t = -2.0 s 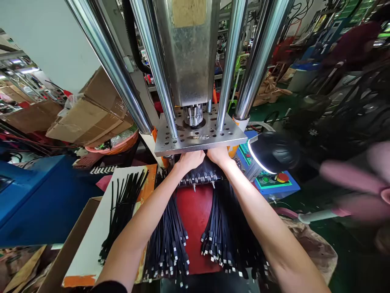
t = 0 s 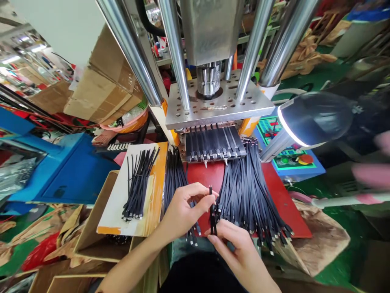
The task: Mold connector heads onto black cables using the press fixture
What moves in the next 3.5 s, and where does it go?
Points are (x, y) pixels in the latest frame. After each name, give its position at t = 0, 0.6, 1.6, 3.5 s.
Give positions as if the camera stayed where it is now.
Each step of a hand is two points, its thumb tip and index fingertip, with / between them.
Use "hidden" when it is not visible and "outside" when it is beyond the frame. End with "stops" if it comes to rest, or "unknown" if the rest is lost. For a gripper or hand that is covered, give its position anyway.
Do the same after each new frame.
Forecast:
pair of flat black cables: (214, 216) (217, 217) (235, 141) hidden
left hand: (216, 199)/(215, 202) (224, 204)/(227, 203) (216, 134)/(217, 130) (227, 140)/(232, 132)
right hand: (209, 233)/(211, 249) (216, 216)/(209, 224) (229, 139)/(243, 148) unknown

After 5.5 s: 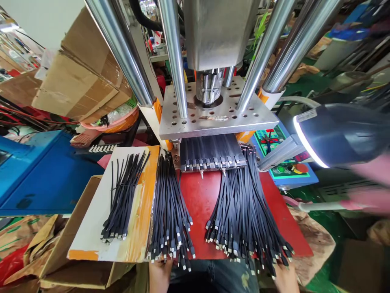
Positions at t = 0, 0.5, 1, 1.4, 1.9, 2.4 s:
right hand: (266, 251)/(267, 256) (263, 247)/(265, 250) (280, 289)/(262, 270) (237, 162)/(233, 157) (250, 182)/(250, 157) (277, 201)/(268, 197)

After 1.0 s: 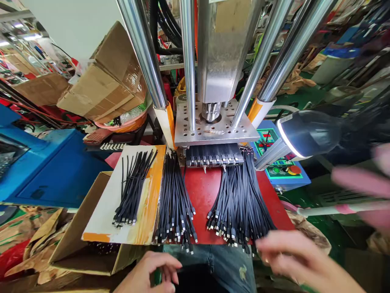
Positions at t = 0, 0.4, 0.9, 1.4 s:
left hand: (169, 282)/(178, 265) (159, 221)/(165, 217) (162, 224)/(167, 219) (167, 219)/(167, 204)
right hand: (269, 259)/(256, 250) (236, 158)/(233, 155) (247, 175)/(247, 155) (271, 194)/(263, 192)

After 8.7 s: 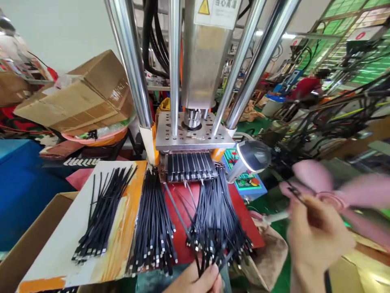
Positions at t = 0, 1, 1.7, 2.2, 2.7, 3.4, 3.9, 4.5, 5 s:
flat black cable: hidden hidden (170, 246) (179, 228) (194, 242) (186, 235) (177, 214) (173, 164) (174, 164)
flat black cable: hidden hidden hidden hidden (200, 238) (197, 231) (180, 213) (176, 161) (178, 162)
right hand: (281, 199)/(278, 199) (94, 212)/(104, 218) (176, 271)/(183, 287) (196, 237)/(204, 254) unknown

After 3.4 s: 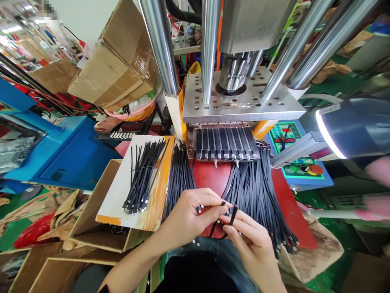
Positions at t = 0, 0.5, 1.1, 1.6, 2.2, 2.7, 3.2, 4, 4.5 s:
flat black cable: (217, 220) (206, 195) (202, 140) (204, 140) hidden hidden hidden hidden hidden
flat black cable: (231, 220) (210, 194) (206, 137) (208, 138) hidden hidden hidden hidden hidden
pair of flat black cables: hidden hidden hidden hidden hidden hidden hidden (229, 228) (221, 208)
left hand: (232, 207)/(233, 220) (212, 156)/(211, 166) (197, 158)/(204, 151) (206, 168)/(209, 154) (206, 146)/(205, 134) (194, 147)/(192, 146) (185, 186)/(183, 195) (232, 242)/(226, 258) (220, 214)/(221, 205)
right hand: (223, 224)/(214, 229) (203, 230)/(209, 245) (197, 138)/(207, 148) (202, 137)/(205, 140) (213, 137)/(206, 131) (222, 148)/(220, 142) (238, 199)/(245, 211) (225, 230)/(224, 241) (216, 217)/(222, 238)

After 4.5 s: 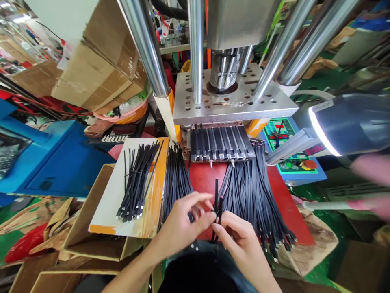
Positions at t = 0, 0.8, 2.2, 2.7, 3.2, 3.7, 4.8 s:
pair of flat black cables: (218, 212) (213, 214) (215, 141) (216, 141) (215, 140) (216, 141) hidden
left hand: (216, 218)/(218, 208) (233, 201)/(219, 207) (211, 156)/(214, 154) (210, 156)/(212, 152) (211, 159)/(213, 155) (217, 167)/(216, 152) (206, 140)/(205, 139)
right hand: (213, 222)/(220, 243) (213, 218)/(216, 232) (207, 143)/(216, 143) (208, 143)/(218, 143) (208, 143)/(218, 143) (216, 140)/(215, 137) (226, 140)/(216, 133)

